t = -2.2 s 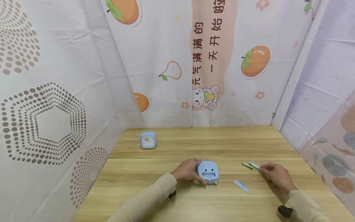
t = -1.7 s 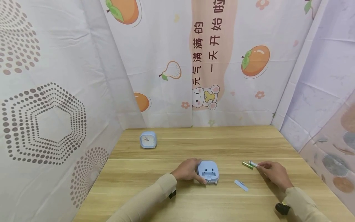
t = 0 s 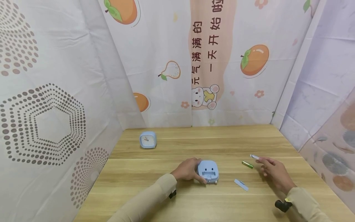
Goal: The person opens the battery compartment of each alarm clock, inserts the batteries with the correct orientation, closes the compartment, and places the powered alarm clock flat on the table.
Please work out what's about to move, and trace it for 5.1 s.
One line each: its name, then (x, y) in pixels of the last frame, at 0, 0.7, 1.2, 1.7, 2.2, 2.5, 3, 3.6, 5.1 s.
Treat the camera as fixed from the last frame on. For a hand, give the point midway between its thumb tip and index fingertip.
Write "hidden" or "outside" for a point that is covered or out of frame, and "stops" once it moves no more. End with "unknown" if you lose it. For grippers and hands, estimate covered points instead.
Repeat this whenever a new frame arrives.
white battery: (255, 157) (263, 160) (258, 156) (256, 156) (253, 158) (250, 160) (244, 162) (238, 166) (223, 172)
right hand: (259, 160) (264, 157) (258, 158) (257, 159) (256, 161) (255, 162) (250, 165) (243, 166) (228, 173)

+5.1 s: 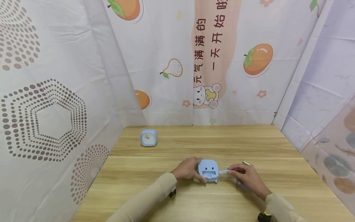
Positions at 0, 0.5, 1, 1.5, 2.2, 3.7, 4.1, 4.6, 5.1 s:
white battery: (224, 171) (220, 171) (216, 171) (213, 171) (209, 172) stops
right hand: (229, 173) (225, 173) (219, 172) (215, 173) (213, 175) (212, 174) stops

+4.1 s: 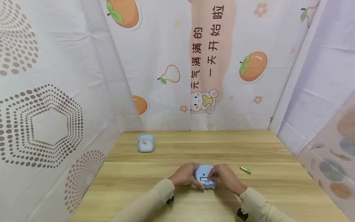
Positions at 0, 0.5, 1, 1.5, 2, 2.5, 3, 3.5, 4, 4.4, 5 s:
right hand: (209, 181) (209, 180) (208, 180) (209, 177) (212, 174) (216, 172) (221, 170) (227, 169) (232, 169) (237, 168) (246, 169)

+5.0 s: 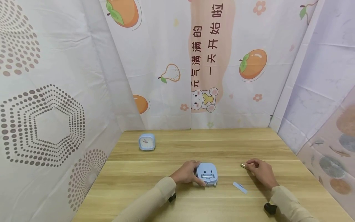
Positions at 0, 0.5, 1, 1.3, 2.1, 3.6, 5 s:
green battery: (243, 166) (244, 166) (243, 160) (246, 157) (244, 160) (251, 161) (248, 157)

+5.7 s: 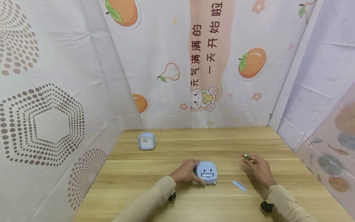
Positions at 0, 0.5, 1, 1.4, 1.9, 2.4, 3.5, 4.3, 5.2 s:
green battery: (247, 157) (246, 156) (244, 157) (240, 161) (237, 162) (235, 163) (245, 165) stops
right hand: (243, 160) (244, 157) (243, 161) (241, 163) (239, 165) (237, 166) (247, 169) (249, 165) (240, 188)

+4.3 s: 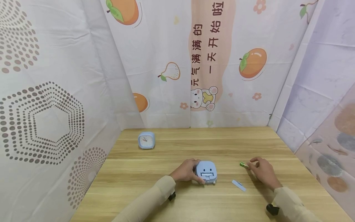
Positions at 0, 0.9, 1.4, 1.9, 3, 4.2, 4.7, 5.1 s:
light blue battery cover: (239, 185) (237, 184) (236, 183) (236, 189) (236, 182) (231, 177) (225, 174) (222, 173)
right hand: (249, 165) (240, 187) (239, 184) (238, 191) (240, 187) (236, 179) (232, 177) (226, 175)

